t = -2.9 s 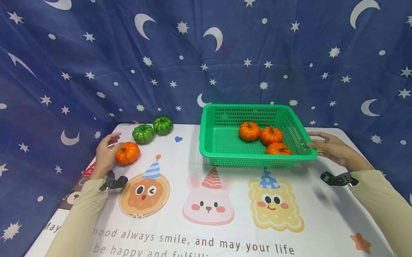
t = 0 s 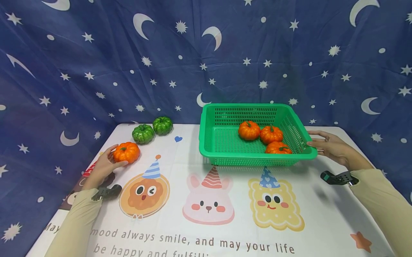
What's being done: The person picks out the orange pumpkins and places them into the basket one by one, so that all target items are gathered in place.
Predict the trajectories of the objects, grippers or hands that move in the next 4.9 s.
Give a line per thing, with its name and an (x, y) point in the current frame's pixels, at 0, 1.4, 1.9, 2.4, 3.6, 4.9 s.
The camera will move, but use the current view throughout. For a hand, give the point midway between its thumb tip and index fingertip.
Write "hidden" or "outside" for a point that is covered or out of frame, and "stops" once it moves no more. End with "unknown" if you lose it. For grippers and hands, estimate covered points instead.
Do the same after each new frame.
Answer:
orange toy pumpkin: (127, 153) (126, 149) (128, 143) (134, 137) (157, 124) (190, 106)
left hand: (122, 152) (121, 148) (124, 143) (129, 138) (154, 124) (186, 106)

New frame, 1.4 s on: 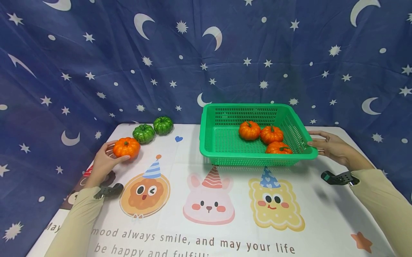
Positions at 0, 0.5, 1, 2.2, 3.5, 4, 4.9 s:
orange toy pumpkin: (127, 148) (129, 143) (134, 136) (158, 124) (190, 106) (204, 105) (230, 112)
left hand: (122, 147) (125, 142) (130, 138) (154, 124) (187, 106) (201, 105) (227, 111)

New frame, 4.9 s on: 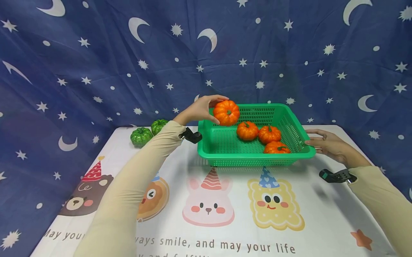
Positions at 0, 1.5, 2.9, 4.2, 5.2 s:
orange toy pumpkin: (227, 113) (249, 134) (243, 144) (241, 142) (239, 145)
left hand: (224, 112) (247, 133) (242, 141) (239, 139) (237, 141)

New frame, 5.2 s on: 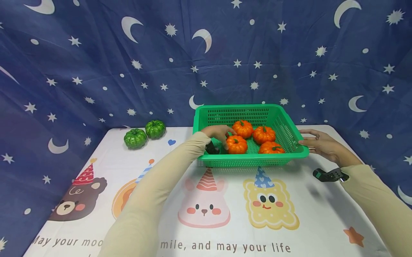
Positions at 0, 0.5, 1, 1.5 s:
left hand: (232, 142) (229, 140) (224, 135) (221, 131)

